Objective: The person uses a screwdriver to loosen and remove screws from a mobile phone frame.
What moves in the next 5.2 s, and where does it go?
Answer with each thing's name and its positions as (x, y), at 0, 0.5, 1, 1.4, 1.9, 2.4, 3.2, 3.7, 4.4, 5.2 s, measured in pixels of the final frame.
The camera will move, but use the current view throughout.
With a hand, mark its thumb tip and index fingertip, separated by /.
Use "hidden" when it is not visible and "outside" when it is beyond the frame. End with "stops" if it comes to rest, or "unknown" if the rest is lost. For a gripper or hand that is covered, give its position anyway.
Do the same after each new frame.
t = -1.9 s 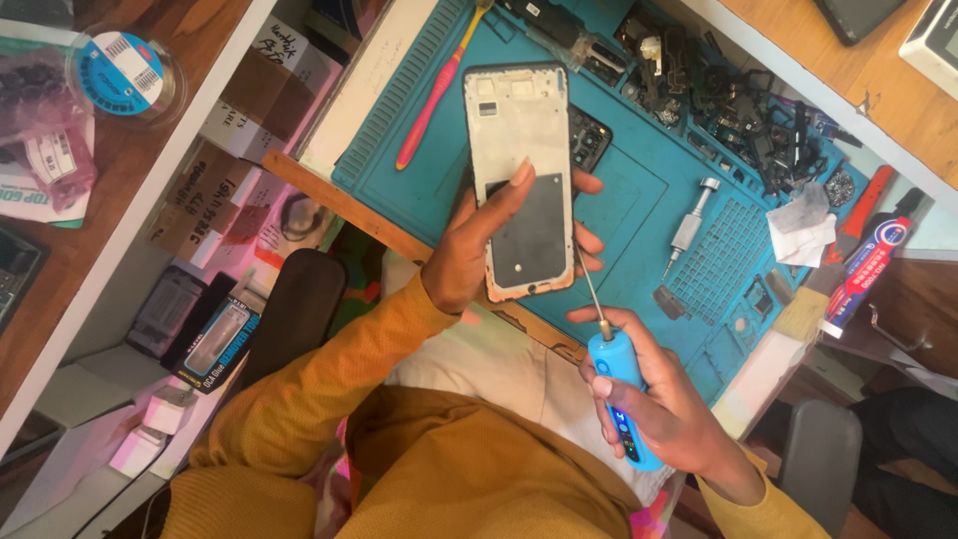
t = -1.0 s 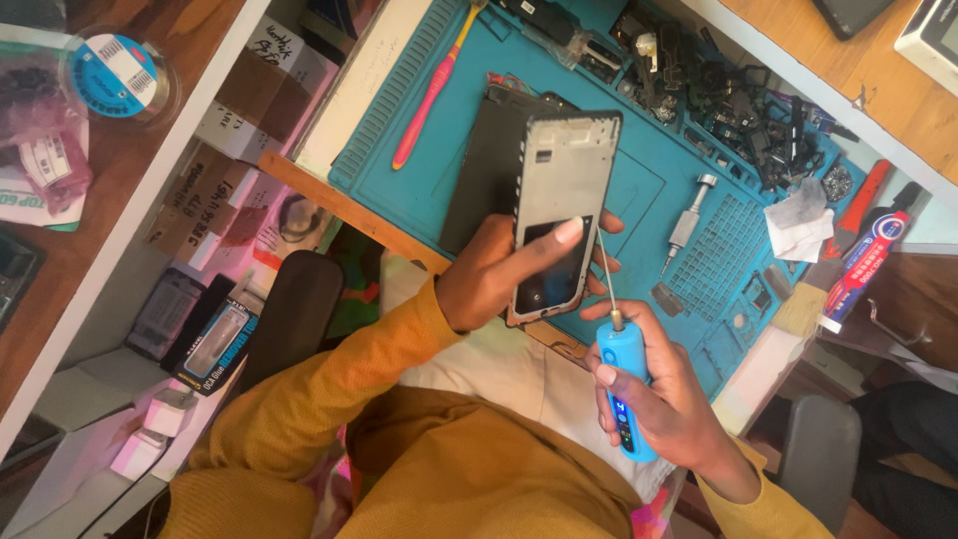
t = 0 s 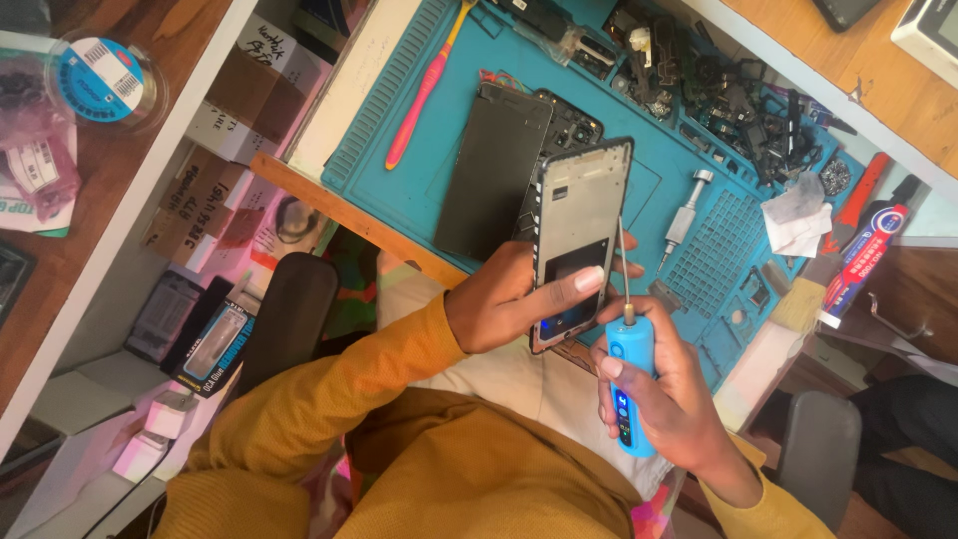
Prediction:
silver and black phone frame: (578, 241) (587, 258) (592, 270) (570, 238) (585, 269) (585, 270) (587, 270) stops
blue electric screwdriver: (632, 379) (638, 376) (643, 372) (637, 370) (634, 356) (642, 355) stops
left hand: (592, 277)/(622, 248) (603, 296)/(626, 271) (606, 309)/(627, 285) (600, 290)/(614, 195) (600, 301)/(619, 201) (593, 291)/(627, 214) (594, 296)/(628, 205) (598, 299)/(632, 208) (594, 293)/(624, 203) (599, 299)/(626, 206)
right hand: (607, 360)/(606, 322) (612, 355)/(616, 315) (619, 352)/(622, 311) (611, 360)/(651, 285) (613, 347)/(635, 262) (617, 345)/(642, 266) stops

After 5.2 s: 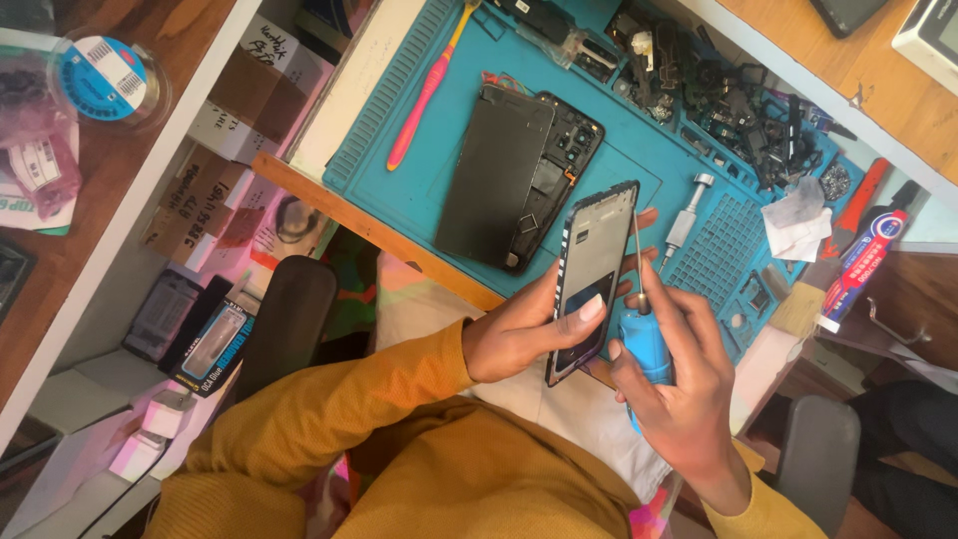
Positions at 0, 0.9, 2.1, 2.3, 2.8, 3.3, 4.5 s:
silver and black phone frame: (591, 280) (564, 245) (574, 251) (575, 253) (559, 263) (533, 269) (538, 271)
left hand: (601, 303)/(628, 210) (561, 252)/(592, 163) (562, 250)/(606, 177) (567, 247)/(610, 179) (562, 245)/(597, 197) (540, 223)/(581, 187) (556, 241)/(604, 185)
right hand: (617, 345)/(645, 269) (601, 354)/(623, 279) (608, 350)/(632, 273) (608, 349)/(633, 273) (601, 355)/(620, 281) stops

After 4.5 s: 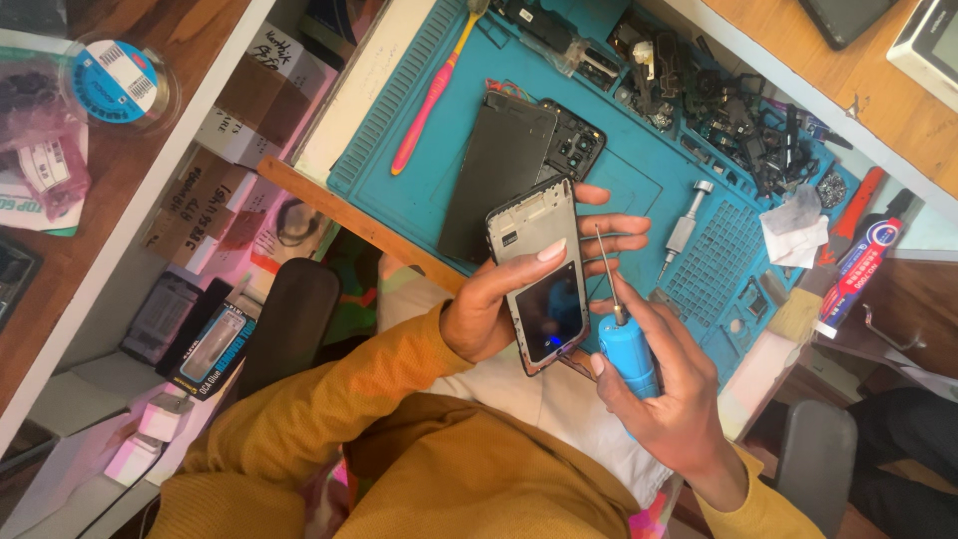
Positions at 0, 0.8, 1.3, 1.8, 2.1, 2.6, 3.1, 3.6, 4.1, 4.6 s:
left hand: (556, 244)/(604, 189) (532, 224)/(585, 171) (531, 229)/(590, 167) (546, 239)/(605, 181) (562, 257)/(619, 199) (559, 251)/(616, 193) (575, 272)/(620, 199) (575, 265)/(620, 199) (577, 267)/(621, 201) (578, 284)/(620, 203)

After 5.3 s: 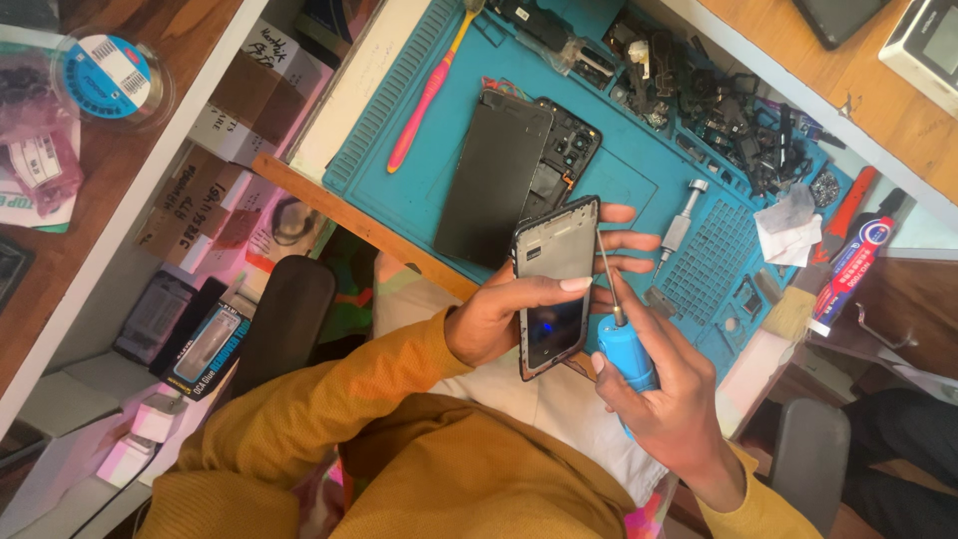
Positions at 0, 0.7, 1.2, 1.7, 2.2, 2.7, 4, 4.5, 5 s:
silver and black phone frame: (555, 286) (559, 300) (561, 304) (553, 303) (534, 298) (516, 300) (494, 306) stops
blue electric screwdriver: (626, 358) (633, 363) (636, 364) (639, 365) (638, 360) (643, 360) (645, 348) stops
left hand: (578, 284)/(629, 211) (579, 296)/(637, 229) (581, 295)/(644, 237) (567, 269)/(647, 226) (562, 257)/(626, 220) (551, 252)/(620, 244) (537, 264)/(603, 269) stops
right hand: (597, 358)/(615, 280) (603, 361)/(627, 284) (604, 359)/(633, 281) (609, 363)/(639, 280) (612, 360)/(633, 284) (614, 369)/(627, 280) (630, 359)/(622, 283) stops

